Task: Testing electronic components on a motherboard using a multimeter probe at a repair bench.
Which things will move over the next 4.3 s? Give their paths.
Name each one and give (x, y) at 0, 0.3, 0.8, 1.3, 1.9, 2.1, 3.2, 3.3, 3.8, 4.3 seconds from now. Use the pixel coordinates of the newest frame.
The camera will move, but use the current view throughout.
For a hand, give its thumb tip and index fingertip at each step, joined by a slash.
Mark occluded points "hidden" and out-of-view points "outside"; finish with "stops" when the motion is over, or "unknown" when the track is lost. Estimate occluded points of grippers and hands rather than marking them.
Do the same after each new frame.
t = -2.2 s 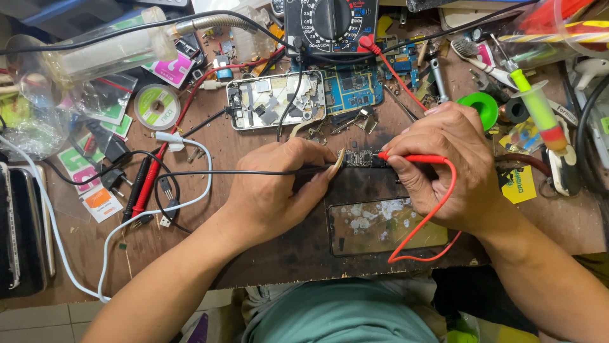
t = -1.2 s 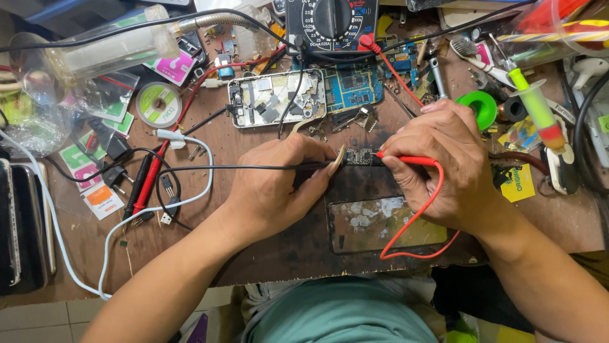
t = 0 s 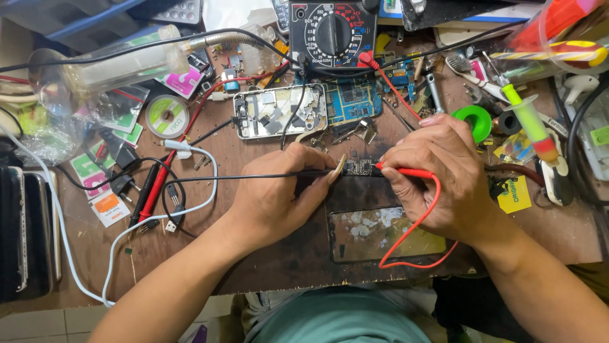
red multimeter probe: (404, 171) (405, 171) (410, 167) stops

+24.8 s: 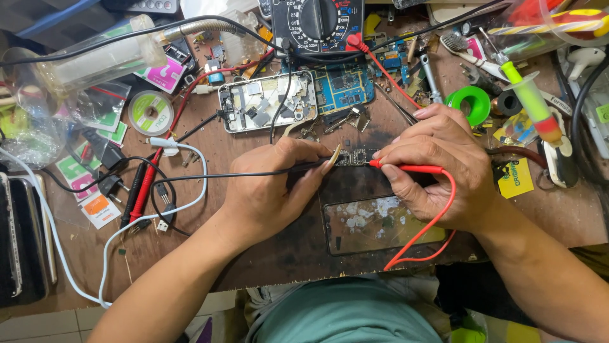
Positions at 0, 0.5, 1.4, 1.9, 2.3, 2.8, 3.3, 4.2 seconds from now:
red multimeter probe: (406, 167) (405, 168) (460, 157) (448, 166) (438, 163) stops
right hand: (385, 164)/(385, 161) (385, 165)/(385, 162) (433, 156)/(427, 148) (415, 162)/(422, 157) (407, 158)/(413, 155) (405, 158)/(410, 153) (406, 157)/(411, 154) (405, 162)/(409, 158)

